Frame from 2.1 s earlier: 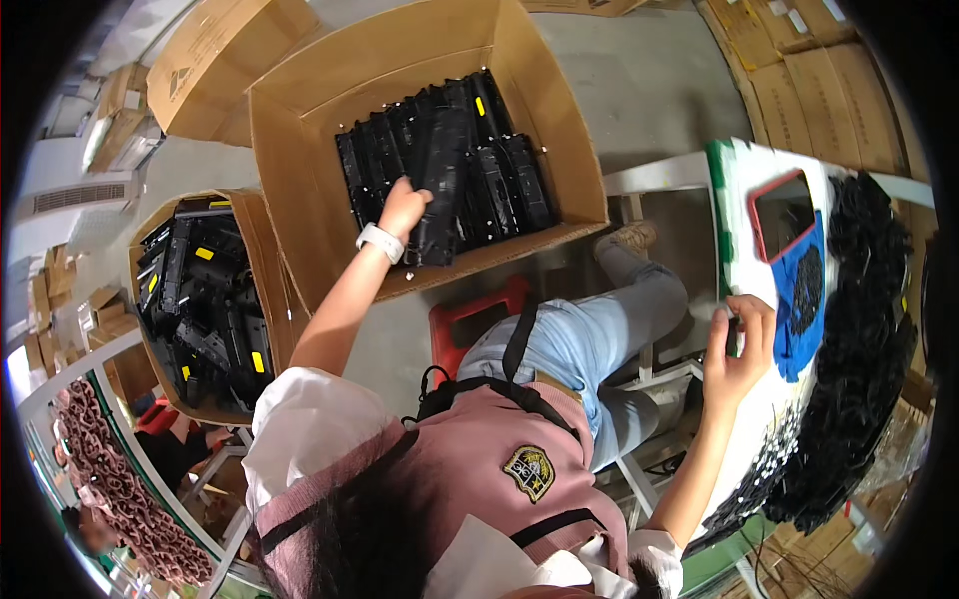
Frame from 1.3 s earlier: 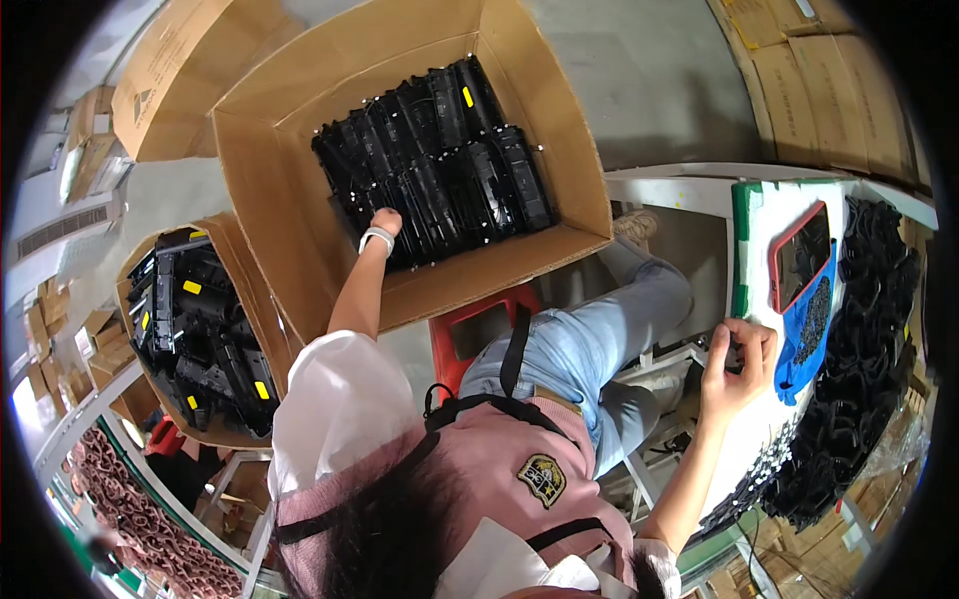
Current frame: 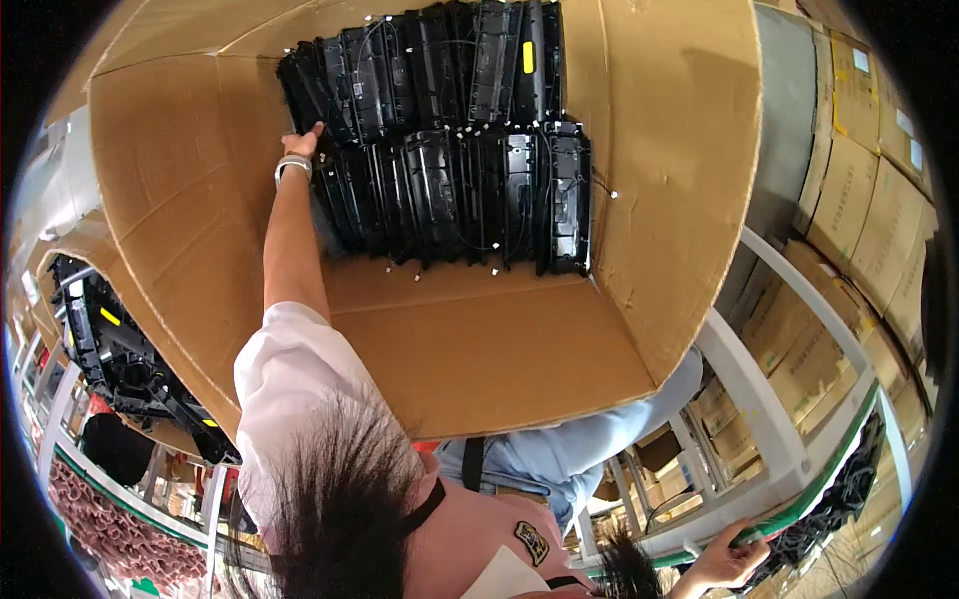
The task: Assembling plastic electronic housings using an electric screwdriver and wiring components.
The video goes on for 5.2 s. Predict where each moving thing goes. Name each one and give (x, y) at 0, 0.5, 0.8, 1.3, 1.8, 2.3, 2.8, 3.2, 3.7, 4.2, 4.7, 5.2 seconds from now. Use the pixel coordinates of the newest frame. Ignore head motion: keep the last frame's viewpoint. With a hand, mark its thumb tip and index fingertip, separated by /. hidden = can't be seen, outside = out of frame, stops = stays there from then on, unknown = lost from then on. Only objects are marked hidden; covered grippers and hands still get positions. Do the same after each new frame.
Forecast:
black plastic housing with wire: (298, 102) (276, 105) (290, 94) (294, 110) (293, 109) (312, 87) hidden hidden hidden hidden hidden hidden
black housing shell with yellow label: hidden hidden hidden hidden hidden hidden hidden (807, 579) (807, 579) (786, 541) (780, 588) (708, 566)
black housing shell: hidden hidden hidden hidden hidden hidden hidden hidden hidden hidden (761, 592) (689, 587)
left hand: (323, 122)/(286, 136) (296, 140)/(278, 145) (299, 120)/(267, 96) (322, 179)/(313, 156) (320, 165)/(308, 146) (338, 156)/(315, 134) (446, 75)/(427, 52) (790, 400)/(820, 374) (753, 570)/(773, 557) (769, 546)/(791, 543) (758, 590)/outside (687, 590)/outside
right hand: (755, 519)/(755, 531) (749, 518)/(748, 544) (745, 521)/(747, 547) (744, 518)/(744, 536) (753, 512)/(754, 536) (751, 529)/(769, 530) (743, 479)/(764, 479) (660, 558)/(679, 561) (647, 546)/(652, 550) (644, 549)/(644, 551) (644, 561)/(653, 566) outside

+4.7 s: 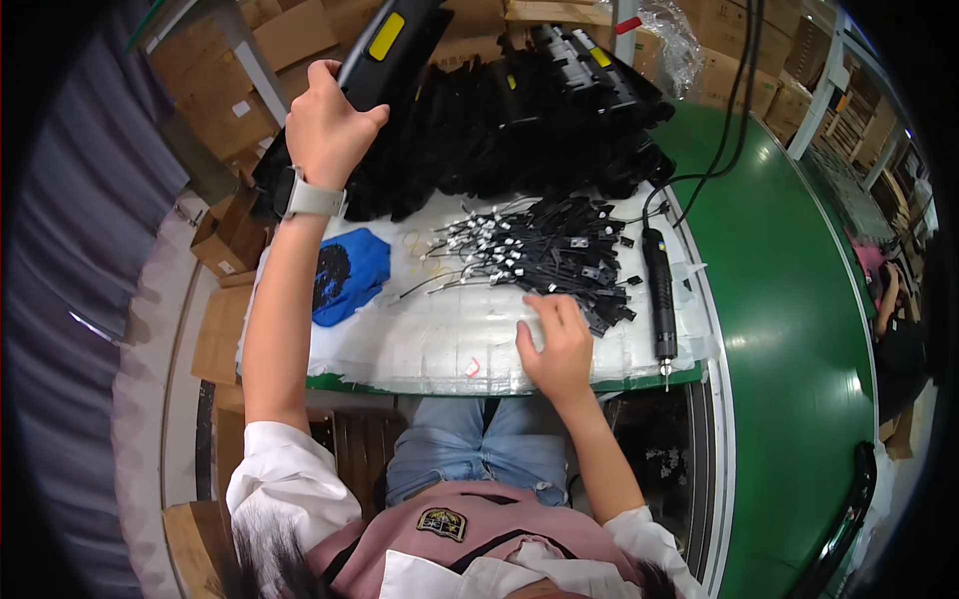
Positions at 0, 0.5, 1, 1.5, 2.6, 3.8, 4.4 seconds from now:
black housing shell with yellow label: (382, 45) (444, 230) (458, 318) (467, 290) (462, 308) stops
black housing shell: (408, 63) (451, 247) (465, 358) (460, 375) (465, 355) stops
black housing shell with yellow label: hidden hidden hidden hidden (631, 220) (653, 227) (723, 243)
left hand: (376, 108)/(335, 74) (383, 309)/(351, 265) (421, 369)/(414, 367) (406, 394)/(404, 386) (323, 323)/(315, 311) (363, 292)/(362, 284) (577, 195)/(559, 153)
right hand: (526, 327)/(530, 304) (553, 237)/(587, 187) (543, 372)/(557, 341) (536, 305)/(545, 266) (626, 316)/(628, 311) (650, 275)/(683, 218) (714, 364)/(741, 294)

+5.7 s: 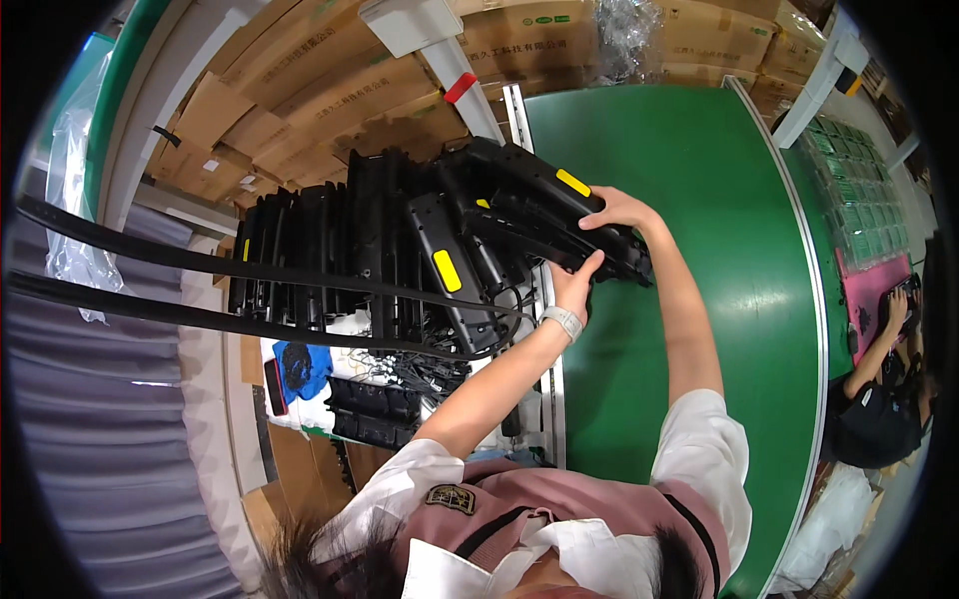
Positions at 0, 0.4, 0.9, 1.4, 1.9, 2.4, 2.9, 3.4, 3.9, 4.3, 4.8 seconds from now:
black housing shell with yellow label: (450, 273) (450, 273) (450, 273) (450, 273) (450, 273) (450, 273) (450, 273) (450, 273) (450, 273) (450, 273) (472, 341)
bundle of black housing shells: (554, 213) (609, 244) (609, 471) (297, 293) (323, 233) (317, 225) (322, 214) stops
nested black shells with yellow label: hidden hidden hidden (431, 336) (431, 336) (431, 336) (431, 336) (427, 328) (367, 303) (239, 277) (267, 240)
left hand: (598, 253)/(570, 237) (641, 316)/(626, 278) (540, 547)/(555, 512) (328, 368)/(313, 328) (296, 247)/(285, 238) (346, 339)/(306, 300) (336, 310)/(297, 264) (397, 346)/(378, 327) (379, 374)/(351, 310) (252, 282)/(251, 273) (262, 250)/(251, 245)
right hand: (583, 231)/(575, 197) (637, 277)/(626, 253) (560, 525)/(606, 474) (328, 345)/(342, 303) (315, 245)/(363, 225) (327, 236)/(350, 228) (424, 377)/(440, 364) (421, 343)/(458, 316) (373, 323)/(392, 295) (382, 383)/(382, 338) (487, 380)/(516, 340)

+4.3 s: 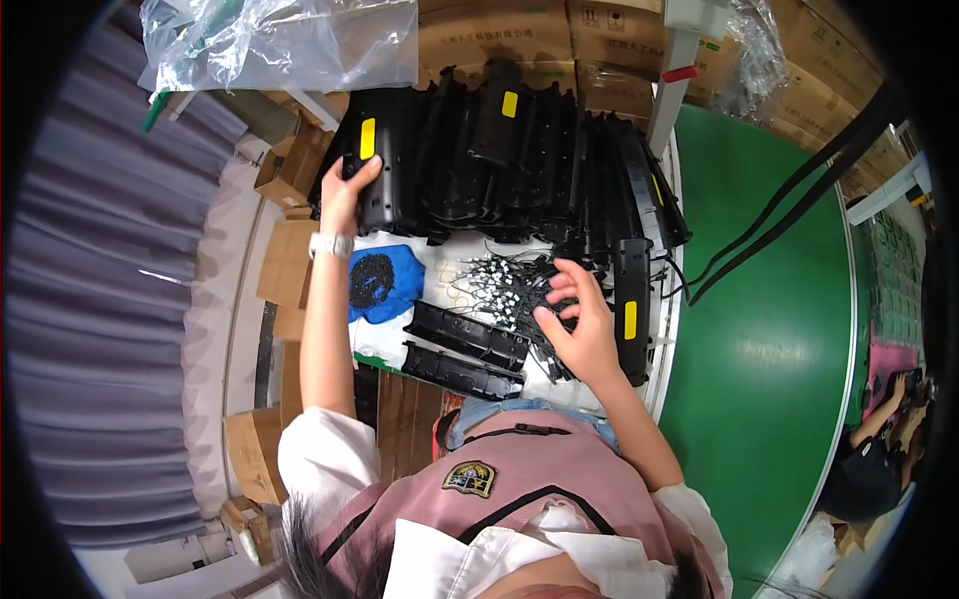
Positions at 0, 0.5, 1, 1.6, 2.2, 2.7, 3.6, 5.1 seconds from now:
black housing shell with yellow label: (632, 307) (628, 292) (632, 222) (569, 143) hidden hidden hidden hidden
nested black shells with yellow label: (378, 150) (396, 131) (400, 132) (400, 132) hidden hidden hidden hidden
black electric screwdriver: hidden hidden hidden hidden (626, 336) (641, 369) (642, 388) (488, 402)
left hand: (382, 164)/(373, 157) (377, 142)/(358, 136) (360, 156)/(347, 150) (363, 246)/(355, 234) (447, 418)/(447, 412) (429, 461)/(426, 461) (421, 439)/(424, 436) (370, 270)/(362, 273)
right hand: (542, 311)/(561, 262) (603, 339)/(647, 306) (597, 268)/(656, 235) (570, 182)/(592, 162) (621, 366)/(643, 346) (637, 372)/(668, 352) (636, 388)/(655, 379) (491, 423)/(527, 373)

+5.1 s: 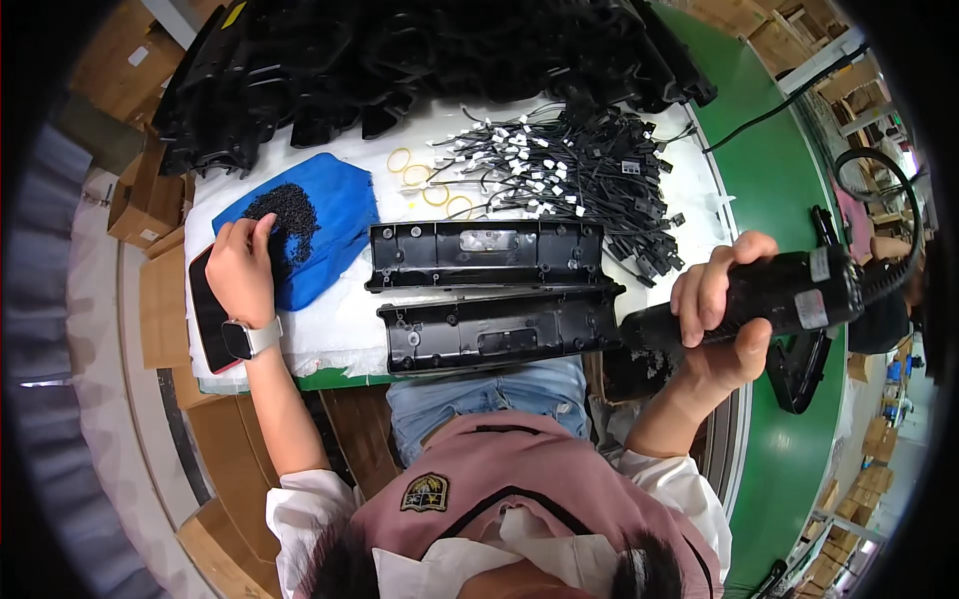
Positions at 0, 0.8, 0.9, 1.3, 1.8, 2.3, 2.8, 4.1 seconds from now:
black electric screwdriver: (749, 299) (730, 351) (729, 351) (737, 334) (750, 370) (746, 359) (733, 338) (721, 351)
black wire with small board and white connector: hidden hidden hidden hidden hidden (561, 58) (453, 93) (497, 208)
left hand: (269, 217)/(257, 227) (532, 345)/(529, 334) (537, 350)/(535, 338) (556, 357)/(550, 347) (574, 114)/(565, 89) (566, 31)/(565, 12) (420, 88)/(424, 72) (475, 208)/(474, 199)
right hand: (762, 340)/(737, 232) (806, 403)/(811, 329) (802, 402)/(806, 329) (796, 344)/(779, 288) (799, 382)/(790, 332) (795, 367)/(782, 324) (777, 340)/(762, 298) (743, 378)/(734, 315)

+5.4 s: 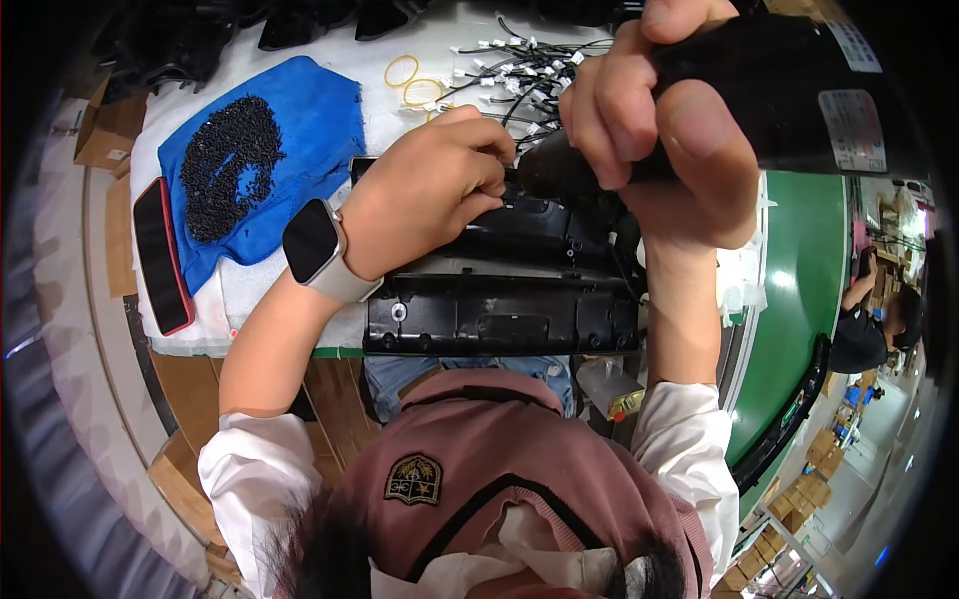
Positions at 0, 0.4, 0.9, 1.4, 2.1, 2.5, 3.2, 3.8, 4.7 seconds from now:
black housing shell with yellow label: (509, 225) (506, 226) (510, 227) (496, 227) (481, 226) stops
black electric screwdriver: (712, 112) (697, 119) (701, 124) (665, 89) (757, 159) (783, 191) (763, 184) (743, 152) (622, 46)
black wire with small board and white connector: (512, 127) (508, 133) (516, 137) (489, 121) (440, 157) stops
left hand: (489, 201)/(489, 190) (486, 203)/(487, 193) (490, 201)/(488, 192) (486, 197)/(483, 188) (251, 123)/(240, 131) (417, 143)/(420, 128) (467, 184)/(475, 188) (458, 210)/(467, 180) (260, 119)/(252, 124)
right hand: (622, 76)/(648, 14) (605, 99)/(642, 22) (668, 232)/(681, 109) (502, 114)/(540, 43) (783, 163)/(742, 62) unknown

